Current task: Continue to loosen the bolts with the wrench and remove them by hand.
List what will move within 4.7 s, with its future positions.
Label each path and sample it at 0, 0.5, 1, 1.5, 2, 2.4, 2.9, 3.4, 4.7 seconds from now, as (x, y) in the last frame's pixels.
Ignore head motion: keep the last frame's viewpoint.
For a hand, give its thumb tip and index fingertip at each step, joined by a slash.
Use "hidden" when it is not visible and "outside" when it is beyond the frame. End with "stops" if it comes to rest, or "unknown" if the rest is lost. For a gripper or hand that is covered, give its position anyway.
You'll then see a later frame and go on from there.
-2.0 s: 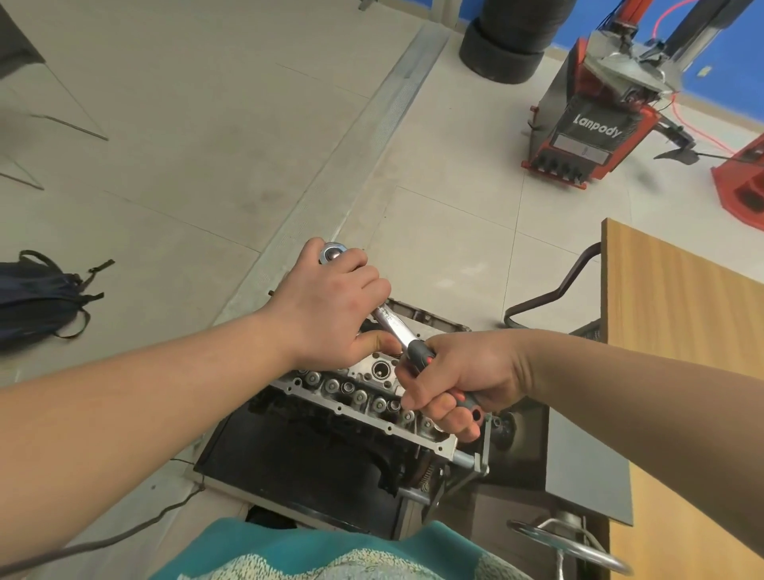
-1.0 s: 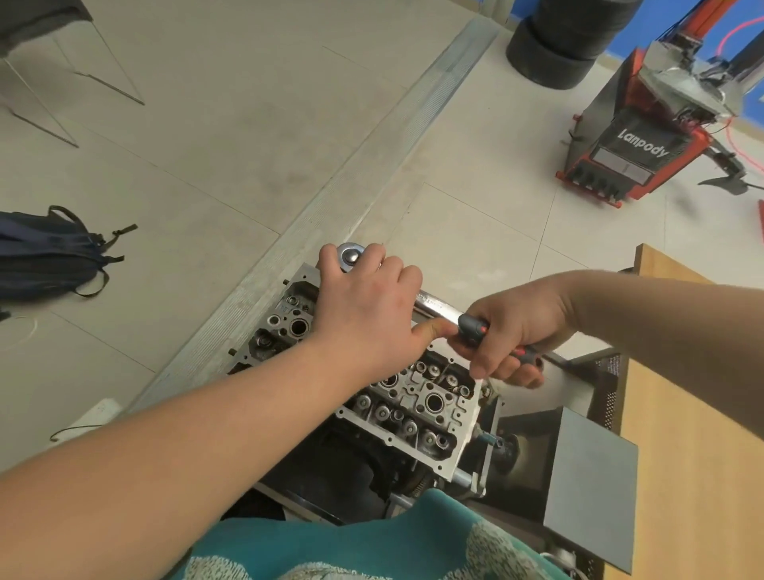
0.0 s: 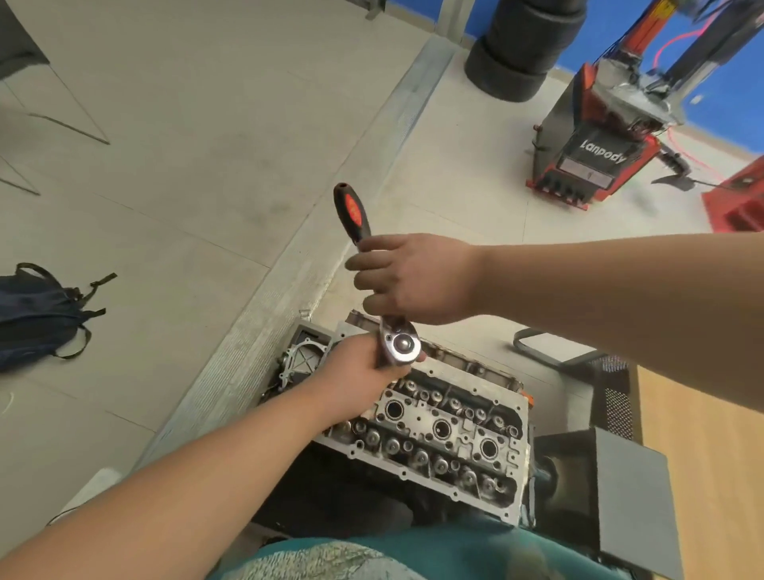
ratchet wrench with black and red handle: (375, 273) (438, 342) (415, 337) (473, 469) outside (739, 570) (763, 500) outside (679, 506)
steel socket extension bar: (387, 361) (401, 351) (384, 359) (388, 350) (396, 369) (393, 363) (395, 360) (392, 357) (393, 363)
left hand: (408, 362)/(422, 351) (420, 355)/(430, 333) (400, 361)/(411, 346) (410, 347)/(421, 340) (405, 361)/(439, 352) (402, 355)/(416, 352) (404, 360)/(406, 357) (397, 354)/(393, 348) (397, 355)/(394, 351)
right hand: (385, 296)/(383, 298) (435, 371)/(444, 372) (437, 350)/(421, 328) (412, 326)/(392, 334) (430, 350)/(412, 358) (432, 349)/(420, 362) (542, 311)/(531, 295) (636, 488)/(639, 451) (640, 476)/(631, 442)

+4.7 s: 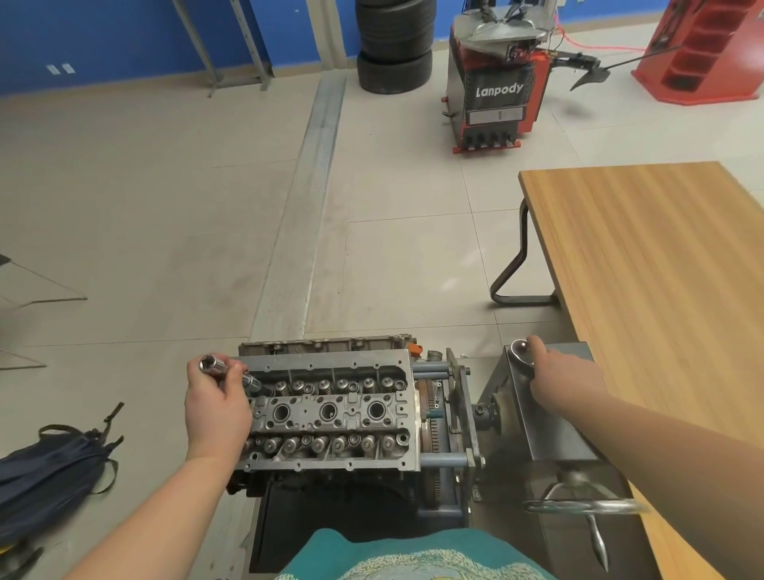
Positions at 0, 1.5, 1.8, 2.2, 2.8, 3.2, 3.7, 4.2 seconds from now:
ratchet wrench with black and red handle: (542, 385) (193, 386) stops
steel socket extension bar: (232, 374) (221, 362) (223, 364) (225, 360) (233, 364) stops
left hand: (234, 366)/(227, 364) (238, 376)/(234, 371) (243, 378)/(239, 371) (241, 379)/(243, 367) (249, 381)/(251, 379) (250, 386)/(249, 375) stops
right hand: (549, 372)/(534, 344) (199, 350)/(236, 348) (235, 357)/(224, 354) (217, 347)/(230, 345) (223, 360)/(227, 355) (215, 350)/(233, 350) (213, 346)/(232, 345) (227, 355)/(231, 346)

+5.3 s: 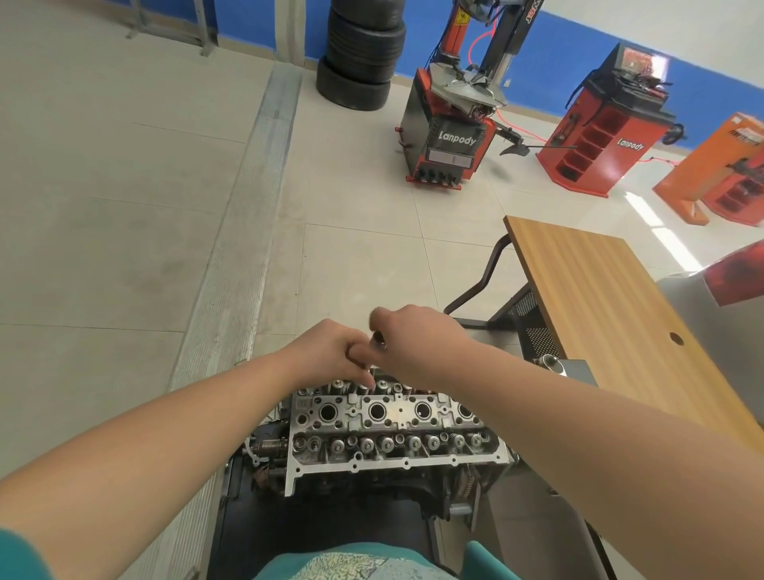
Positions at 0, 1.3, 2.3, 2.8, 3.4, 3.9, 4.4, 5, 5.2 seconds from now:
left hand: (374, 384)/(365, 368) (364, 382)/(369, 379) (372, 386)/(364, 372) (377, 387)/(372, 370) (359, 381)/(368, 377) (370, 388)/(366, 373) (367, 386)/(373, 369) (370, 389)/(373, 373) (365, 381)/(374, 376)
right hand: (360, 347)/(377, 335) (365, 357)/(361, 338) (359, 343)/(378, 333) (373, 345)/(373, 341) (375, 355)/(351, 355) (354, 345)/(370, 331) (377, 344)/(371, 341) (358, 343)/(368, 332) (380, 358)/(357, 357)

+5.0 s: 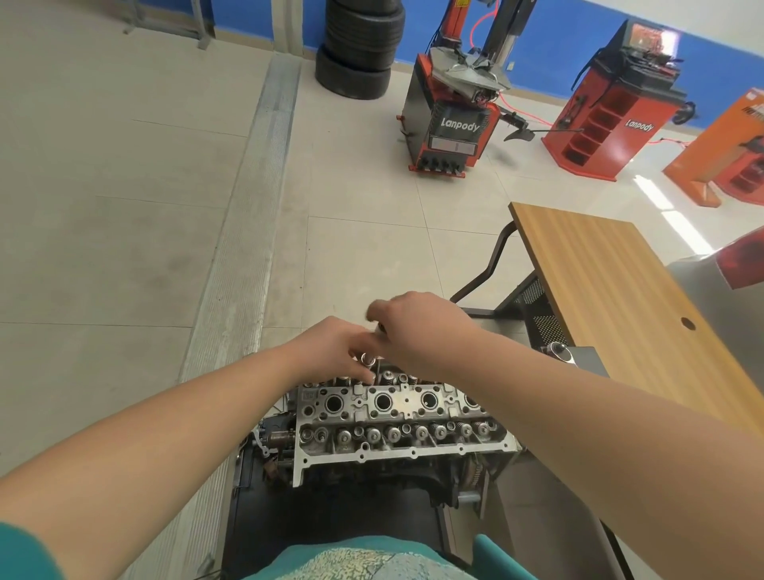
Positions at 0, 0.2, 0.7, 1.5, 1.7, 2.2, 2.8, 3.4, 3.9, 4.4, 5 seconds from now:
ratchet wrench with black and red handle: (563, 355) (563, 355) (563, 355) (563, 355) (563, 355) (563, 355) (601, 392) (600, 380) (677, 375) (528, 362) (385, 346)
steel socket extension bar: (375, 340) (376, 348) (374, 338) (395, 330) (395, 335) (374, 320) (472, 381) (513, 373) (505, 360) (404, 356) (306, 364)
left hand: (375, 380)/(378, 364) (370, 372)/(379, 367) (369, 373)/(367, 368) (346, 398)/(358, 369) (340, 358)/(346, 344) (387, 323)/(393, 330) (487, 354)/(491, 360) (518, 353)/(529, 358) (519, 330)/(503, 364) (409, 328)/(408, 371) (314, 418)/(305, 383)
right hand: (361, 334)/(372, 322) (384, 348)/(360, 348) (352, 343)/(344, 325) (410, 306)/(395, 294) (407, 310)/(393, 296) (414, 277)/(407, 283) (583, 379)/(583, 362) (555, 344)/(550, 343) (554, 325)/(553, 361) (434, 338)/(421, 342) (309, 345)/(336, 336)

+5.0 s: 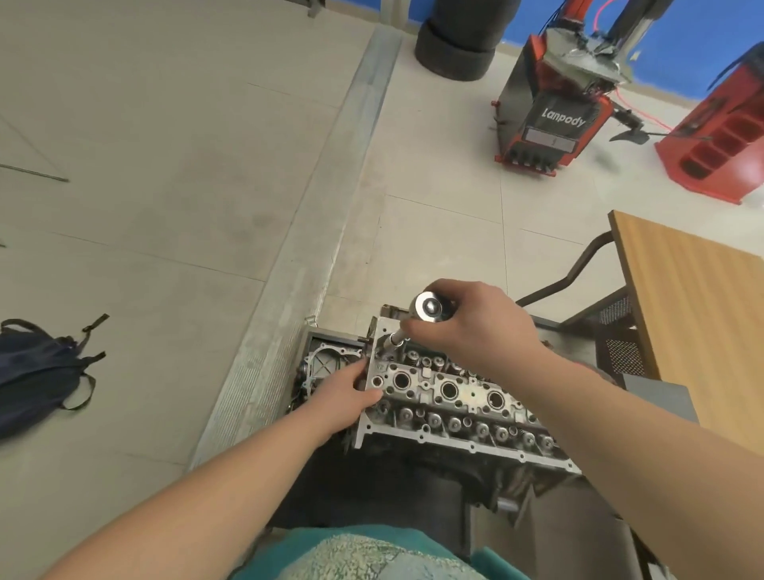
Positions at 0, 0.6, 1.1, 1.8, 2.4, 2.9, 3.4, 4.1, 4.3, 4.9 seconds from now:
ratchet wrench with black and red handle: (495, 336) (468, 320) (455, 325) (474, 327) (539, 355) (549, 346) (527, 331) (537, 332) (551, 328) (539, 319)
left hand: (381, 390)/(376, 355) (380, 389)/(370, 352) (380, 389)/(372, 351) (440, 281)/(448, 272) (486, 347)/(443, 332) (490, 333)/(436, 321) (492, 326)/(438, 318) (502, 333)/(442, 321) (505, 326)/(437, 316) (495, 320)/(438, 315)
right hand: (406, 319)/(429, 316) (385, 307)/(418, 317) (382, 320)/(414, 319) (442, 331)/(432, 288) (500, 365)/(514, 373) (524, 347)/(515, 352) (520, 335)/(529, 340) (609, 313)/(590, 324) (612, 301)/(598, 310) (579, 298)/(595, 322)

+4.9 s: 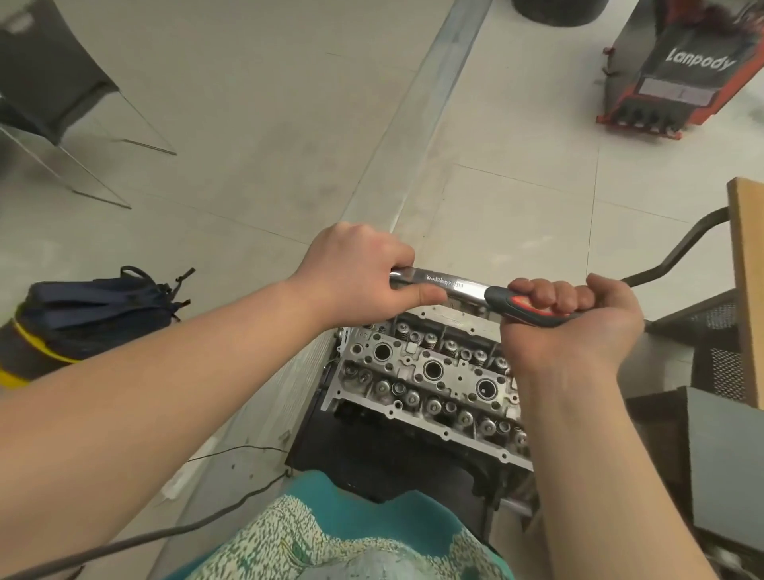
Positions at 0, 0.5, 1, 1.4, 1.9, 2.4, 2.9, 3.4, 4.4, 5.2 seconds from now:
ratchet wrench with black and red handle: (474, 292) (476, 281) (474, 254) (459, 223) (396, 191) (277, 243) (460, 234) (426, 292) (708, 447) (738, 458)
steel socket extension bar: hidden hidden hidden hidden hidden hidden hidden (355, 287) (379, 308) (392, 317)
left hand: (443, 291)/(394, 282) (451, 283)/(398, 279) (455, 259)/(394, 272) (435, 235)/(389, 262) (389, 261)/(379, 236) (388, 288)/(380, 280) (387, 274)/(376, 243) (386, 274)/(388, 258) (364, 277)/(382, 284) (370, 275)/(392, 278)
right hand: (573, 276)/(583, 306) (571, 255)/(583, 285) (553, 215)/(571, 238) (518, 167)/(541, 183) (406, 106)/(412, 113) (175, 249)/(176, 251) (483, 203)/(485, 220) (358, 237)/(388, 267) (698, 434)/(694, 390) (723, 437)/(739, 429)

